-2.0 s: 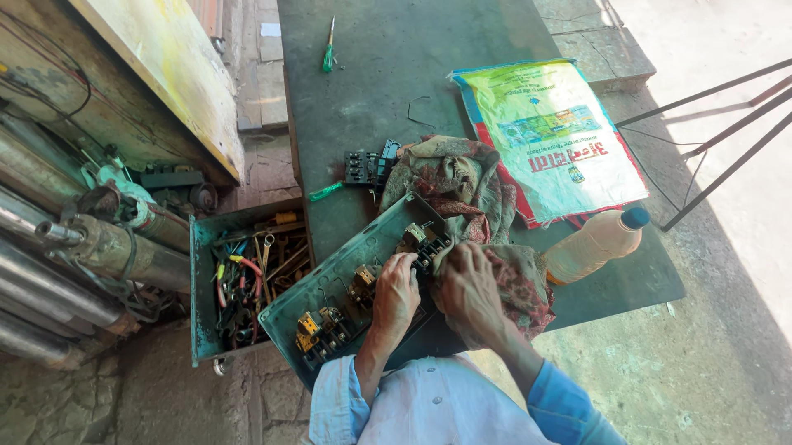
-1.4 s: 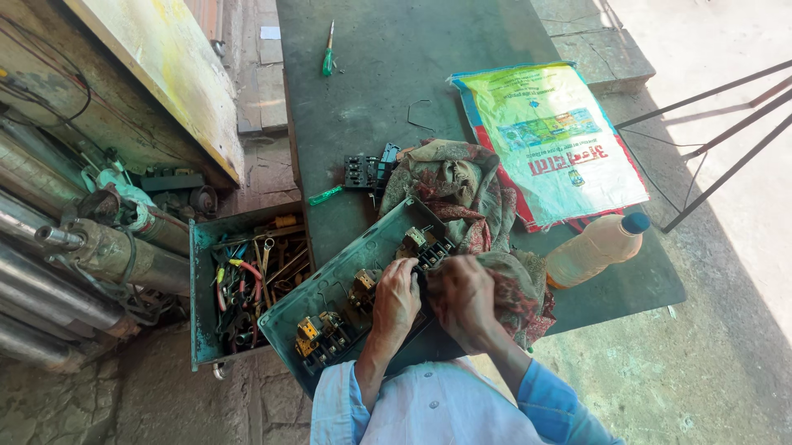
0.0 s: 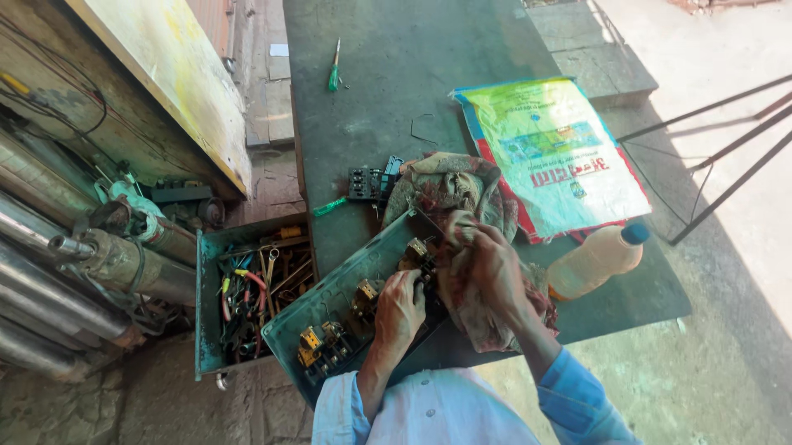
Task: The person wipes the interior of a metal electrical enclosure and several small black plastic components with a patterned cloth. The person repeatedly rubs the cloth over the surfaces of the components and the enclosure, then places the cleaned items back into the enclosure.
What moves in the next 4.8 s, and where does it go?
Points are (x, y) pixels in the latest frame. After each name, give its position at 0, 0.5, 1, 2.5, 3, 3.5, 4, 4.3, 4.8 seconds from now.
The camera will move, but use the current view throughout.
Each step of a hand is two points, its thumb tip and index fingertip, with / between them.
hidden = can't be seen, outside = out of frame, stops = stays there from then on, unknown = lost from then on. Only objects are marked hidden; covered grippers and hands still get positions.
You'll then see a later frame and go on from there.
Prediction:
patterned cloth: (470, 247) (471, 245) (573, 247) (474, 216) (471, 219) (473, 207) (467, 228) (474, 225) (485, 223)
black plastic contact block with metal terminals: (366, 184) (366, 184) (366, 184) (373, 181) (362, 165) (369, 247) (390, 288) (395, 290) (389, 301)
left hand: (420, 286)/(416, 269) (420, 284)/(415, 263) (508, 277)/(517, 228) (357, 195)/(370, 162) (365, 199)/(341, 154) (358, 266)/(365, 218) (364, 271)/(398, 251) (357, 276)/(400, 262) (346, 286)/(388, 262)
right hand: (471, 250)/(458, 227) (508, 258)/(500, 248) (670, 235)/(660, 215) (473, 221)/(496, 181) (470, 194)/(468, 176) (489, 171)/(480, 150) (415, 270)/(411, 246) (432, 271)/(418, 259) (473, 301)/(477, 233)

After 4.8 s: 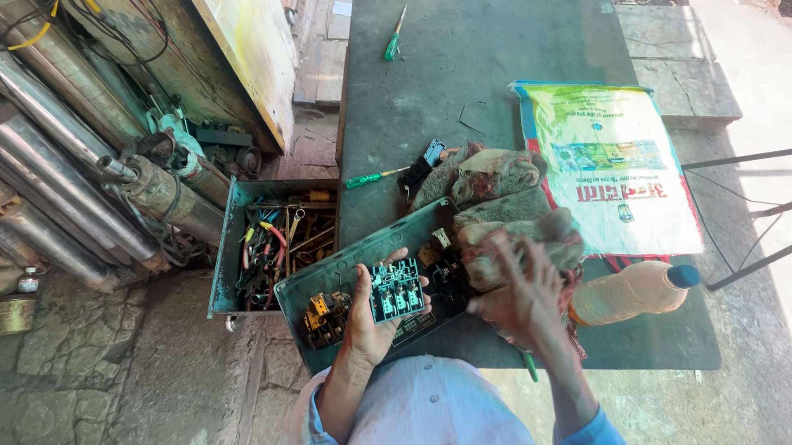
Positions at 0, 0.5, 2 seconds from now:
patterned cloth: (510, 229) (531, 235) (538, 182)
right hand: (481, 305)/(499, 238) (559, 228)/(563, 206) (559, 147)/(580, 122)

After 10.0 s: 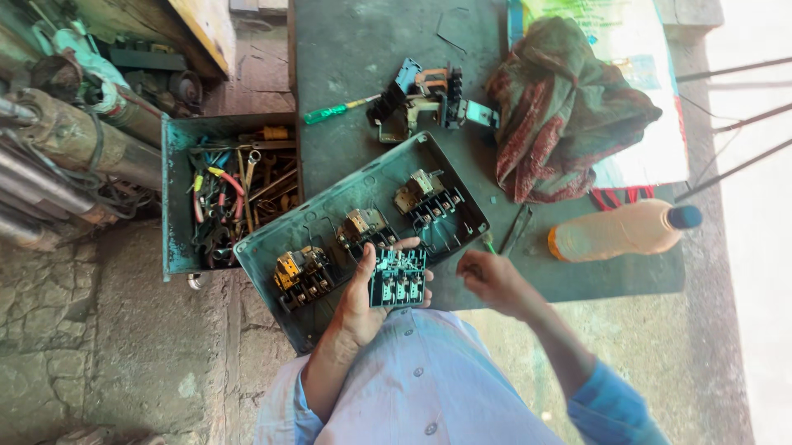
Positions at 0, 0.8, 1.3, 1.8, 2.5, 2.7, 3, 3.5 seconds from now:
black plastic contact block with metal terminals: (398, 277) (410, 272) (421, 268) (419, 263) (421, 268) (423, 273) (425, 281) (429, 285)
small metal screw: (438, 126) (478, 266) hidden hidden (481, 263) (473, 262) (469, 259) (445, 260)
left hand: (362, 245)/(413, 240) (378, 239)/(426, 237) (386, 231)/(438, 235) (383, 225)/(436, 229) (388, 225)/(442, 235) (391, 228)/(447, 242) (395, 234)/(453, 251) (399, 238)/(456, 260)
right hand: (467, 275)/(460, 270) (482, 265)/(472, 251) (459, 277)/(457, 268) (462, 278)/(459, 269) (486, 267)/(487, 259) (483, 268)/(477, 259) (482, 260)/(475, 251) (472, 261)/(464, 255)

